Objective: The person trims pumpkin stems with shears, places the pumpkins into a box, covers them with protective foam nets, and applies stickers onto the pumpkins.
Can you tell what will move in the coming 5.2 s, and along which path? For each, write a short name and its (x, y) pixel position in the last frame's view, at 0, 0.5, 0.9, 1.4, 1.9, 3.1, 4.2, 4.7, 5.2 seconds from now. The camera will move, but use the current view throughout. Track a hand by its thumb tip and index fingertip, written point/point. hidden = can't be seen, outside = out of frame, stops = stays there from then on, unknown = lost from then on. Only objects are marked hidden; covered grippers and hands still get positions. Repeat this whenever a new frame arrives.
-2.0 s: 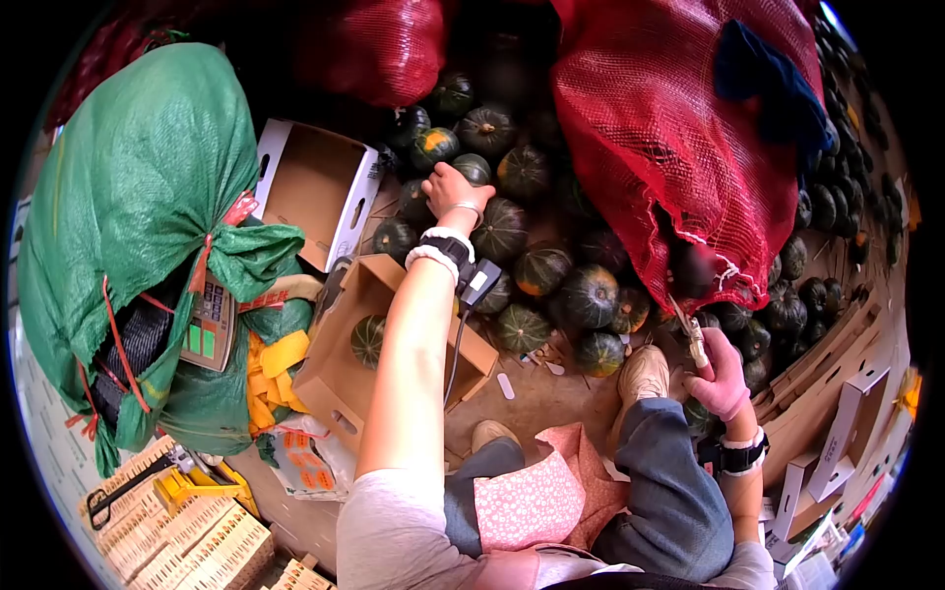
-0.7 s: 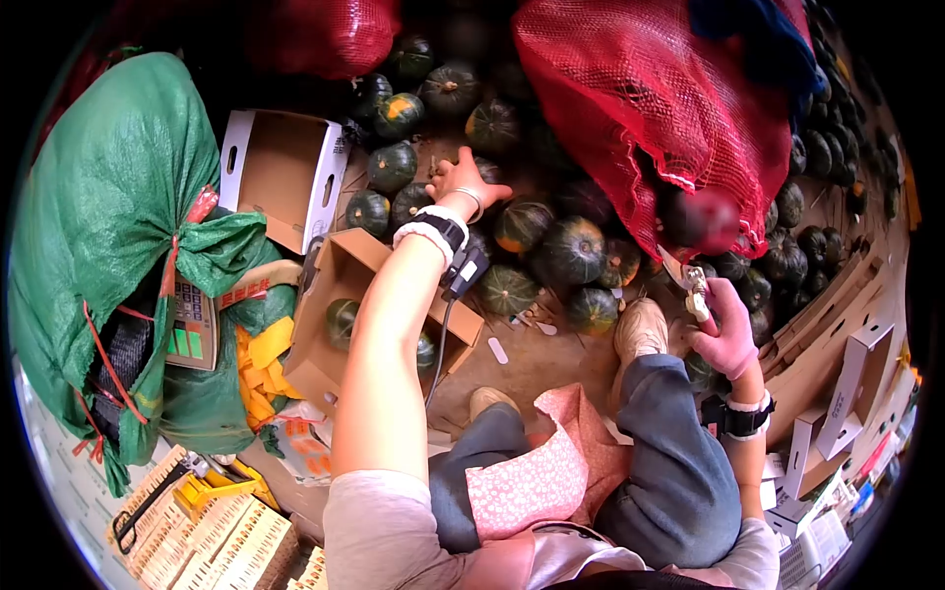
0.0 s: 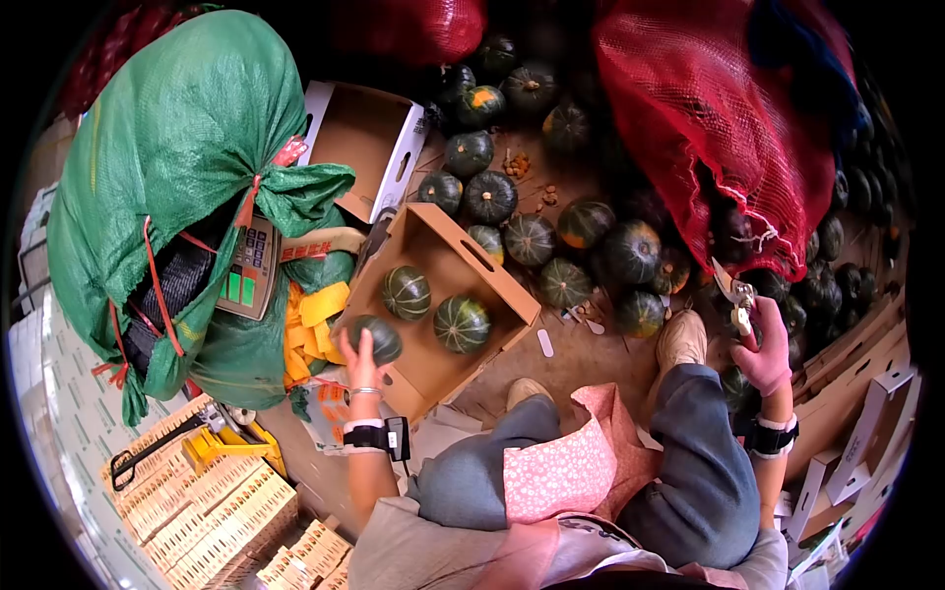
pruning shears: (738, 302) (736, 300) (749, 297) (760, 312) (758, 302) (758, 310) (748, 301) (660, 233) (628, 242)
round dark green pumpkin: (453, 83) (453, 83) (453, 83) (453, 83) (481, 87) hidden (551, 22) (552, 205) (553, 232)
green pumpkin with orange patch: (480, 105) (480, 105) (480, 105) (480, 105) (502, 129) (547, 186) stops
left hand: (365, 332)/(346, 327) (469, 177)/(447, 163) (420, 233)/(396, 211) (440, 72)/(430, 71) (504, 102)/(463, 73) (553, 39)/(536, 3) (550, 25)/(533, 21) (482, 174)/(559, 166) (505, 233)/(572, 207)
right hand: (738, 345)/(749, 304) (739, 339)/(748, 298) (755, 336)/(763, 297) (762, 351)/(772, 318) (767, 340)/(777, 309) (764, 345)/(774, 314) (759, 340)/(769, 306) (684, 279)/(713, 209) (663, 293)/(675, 227)

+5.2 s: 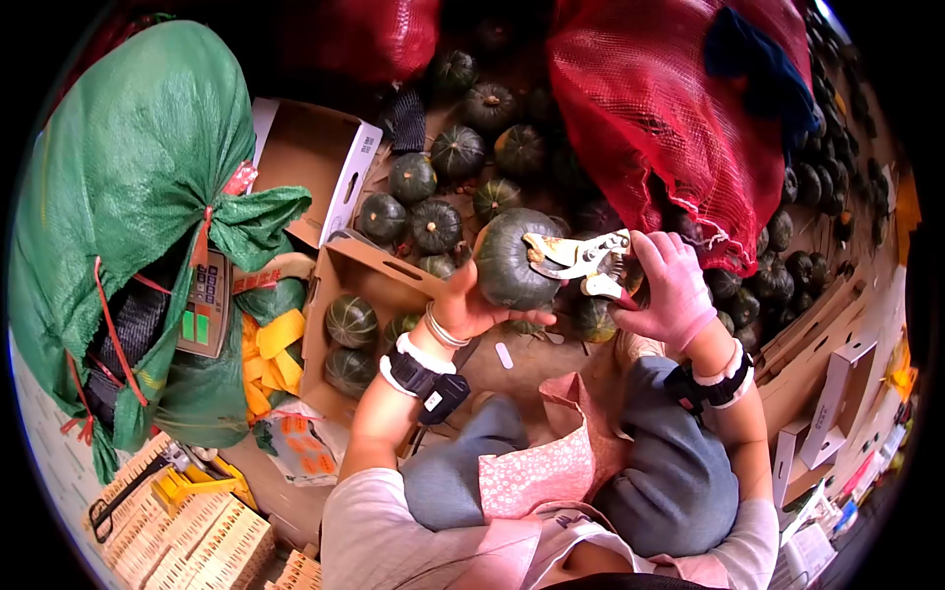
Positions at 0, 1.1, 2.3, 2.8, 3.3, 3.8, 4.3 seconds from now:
pruning shears: (588, 258) (687, 264) (685, 272) (679, 282) (688, 288) (639, 308) (812, 458)
round dark green pumpkin: (520, 260) (355, 289) hidden hidden hidden hidden (359, 288)
large dark pumpkin with stem: (487, 108) (487, 108) (488, 123) (467, 166) stops
glossy green pumpkin: (453, 74) (453, 74) (453, 74) (453, 74) (470, 75) (459, 180) (374, 392)
left hand: (471, 262)/(531, 227) (375, 305)/(334, 262) (487, 113)/(478, 108) (479, 110)/(450, 81) (492, 86)/(459, 51) (390, 138)/(497, 148) (397, 396)/(348, 373)
right hand: (624, 305)/(634, 241) (691, 304)/(701, 272) (701, 307)/(714, 264) (703, 314)/(711, 275) (712, 318)/(720, 282) (668, 335)/(670, 294) (785, 474)/(814, 434)

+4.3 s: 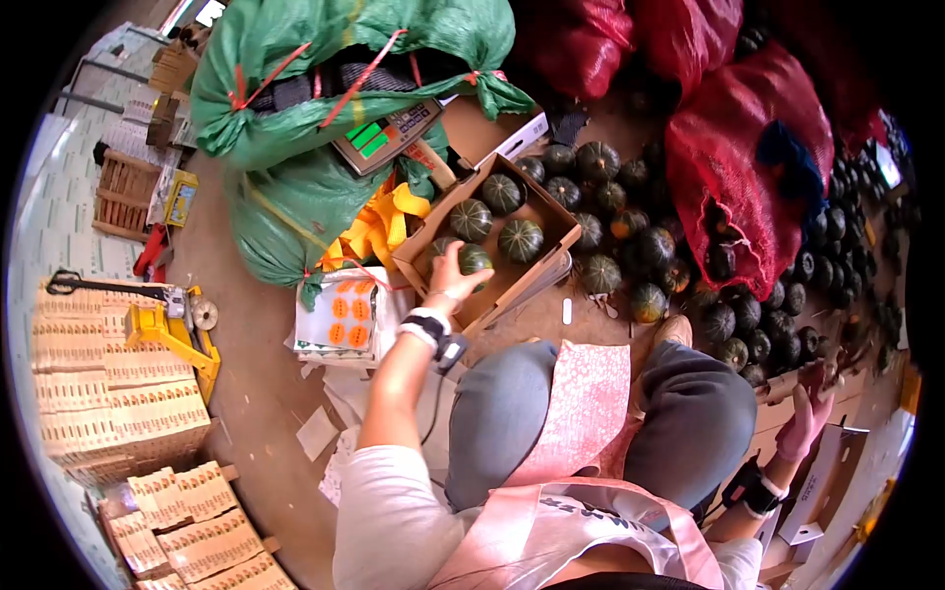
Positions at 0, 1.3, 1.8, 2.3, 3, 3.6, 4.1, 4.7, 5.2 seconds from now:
pruning shears: (821, 378) (795, 438) (805, 441) (809, 461) (826, 468) (773, 209) (827, 197) hidden hidden
open red mesh sack: (743, 162) (743, 162) (743, 162) (743, 162) (743, 162) (781, 174) (781, 174) (805, 175) (800, 164)
green woven sack: (347, 66) (351, 61) (342, 42) (356, 37) stops
glossy green pumpkin: (474, 263) (497, 267) stops
left hand: (490, 274)/(460, 242) (358, 94)/(379, 122) (316, 63)/(326, 79) (489, 218)/(510, 190) (707, 237)/(719, 230) (741, 180)/(750, 157) (762, 122)/(769, 121) (768, 209)/(784, 221) (733, 164)/(737, 141)
right hand: (800, 390)/(818, 360) (777, 486)/(776, 417) (788, 487)/(784, 420) (797, 497)/(793, 444) (796, 491)/(805, 457) (772, 234)/(793, 231) (802, 195)/(803, 197) (841, 191)/(835, 179) (852, 214)/(844, 201)

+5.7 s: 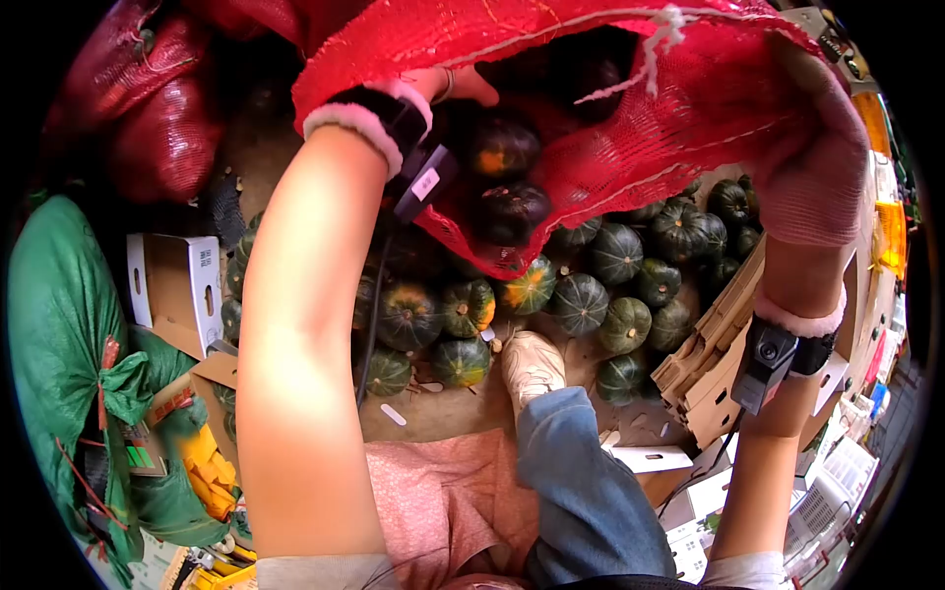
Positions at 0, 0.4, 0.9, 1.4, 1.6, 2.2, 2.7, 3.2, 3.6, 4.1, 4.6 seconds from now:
pruning shears: hidden (765, 87) (662, 355) (657, 346) (657, 354) (660, 354) (656, 365) (653, 380) (668, 411) hidden outside
open red mesh sack: (605, 118) (475, 205) (292, 449) stops
green woven sack: (71, 354) (71, 354) (71, 354) (71, 354) (71, 354) (69, 432) (99, 442) stops
green pumpkin with yellow spot: hidden (439, 295) (265, 522) (310, 484) stops
left hand: (485, 88)/(495, 28) (363, 264)/(437, 237) (273, 511)/(248, 503) (300, 482)/(290, 475) (238, 459)/(219, 449) (101, 470)/(76, 454) (224, 465)/(215, 445) (306, 450)/(287, 438) (301, 453)/(267, 432) (316, 473)/(273, 476) (302, 459)/(264, 456)
right hand: (807, 80)/(776, 43) (715, 117)/(696, 104) (637, 379)/(637, 360) (628, 377)/(631, 354) (630, 385)/(630, 368) (632, 392)/(635, 368) (630, 403)/(632, 383) (622, 419)/(624, 403) (639, 435)/(645, 420) outside outside

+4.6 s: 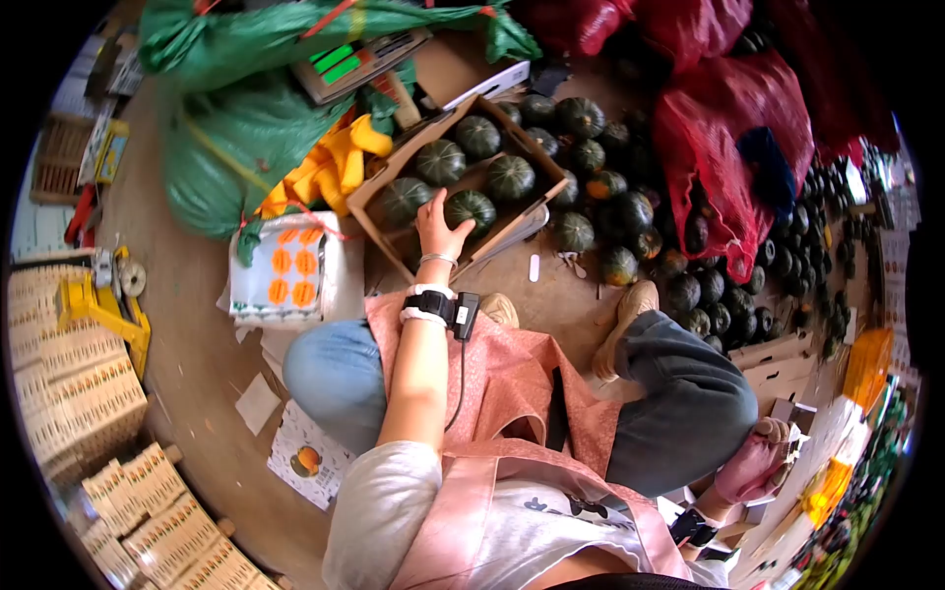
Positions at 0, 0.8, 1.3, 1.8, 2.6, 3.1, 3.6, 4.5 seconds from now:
pruning shears: (793, 442) (742, 237) (828, 240) hidden hidden (826, 244) (733, 278) (669, 352)
open red mesh sack: (731, 155) (731, 155) (744, 176) (758, 225) (758, 213) (733, 200) (729, 149) (729, 149)
glossy green pumpkin: (470, 212) (641, 174) hidden hidden hidden hidden hidden hidden
dark gray-green pumpkin: hidden hidden hidden hidden hidden (692, 215) (630, 251) (593, 291)
left hand: (469, 222)/(443, 189) (638, 198)/(652, 156) (734, 184)/(726, 169) (744, 143)/(750, 138) (765, 230)/(765, 215) (723, 183)/(730, 191) (650, 213)/(696, 225) (631, 407)/(583, 270)
right hand: (782, 466)/(793, 437) (744, 263)/(763, 253) (802, 221)/(802, 222) (829, 272)/(828, 259) (833, 276)/(835, 259) (809, 249)/(805, 234) (744, 307)/(768, 262) (656, 415)/(696, 381)

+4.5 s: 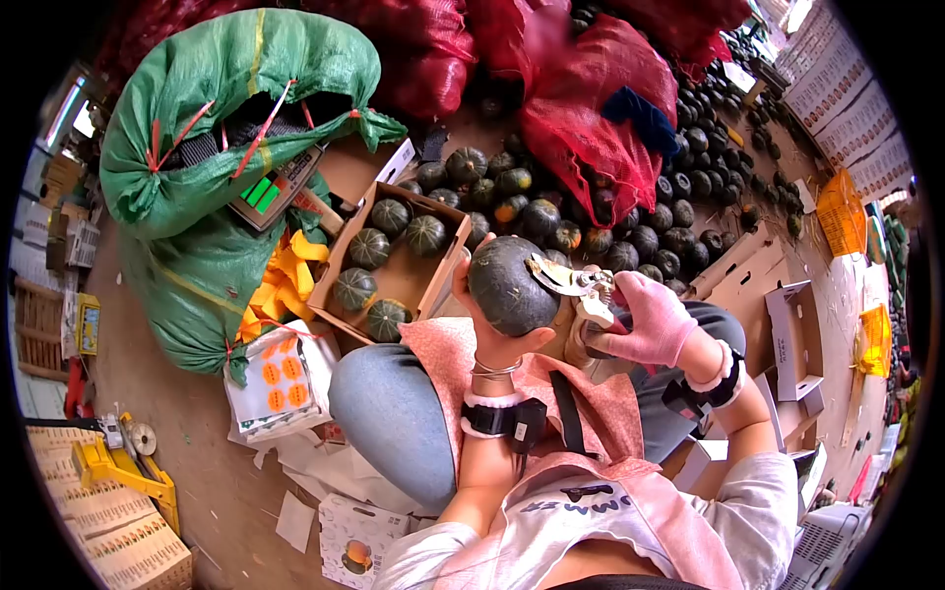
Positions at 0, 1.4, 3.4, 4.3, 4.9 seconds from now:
pruning shears: (579, 286) (581, 293) hidden (517, 302) (517, 302)
green woven sack: (236, 111) (236, 111) hidden (175, 217) (175, 217)
dark gray-green pumpkin: (514, 285) (422, 304) (380, 272) (380, 272) (397, 282)
left hand: (554, 334)/(463, 255) (440, 353)/(443, 250) unknown
right hand: (599, 340)/(622, 298) (595, 336)/(604, 307) unknown

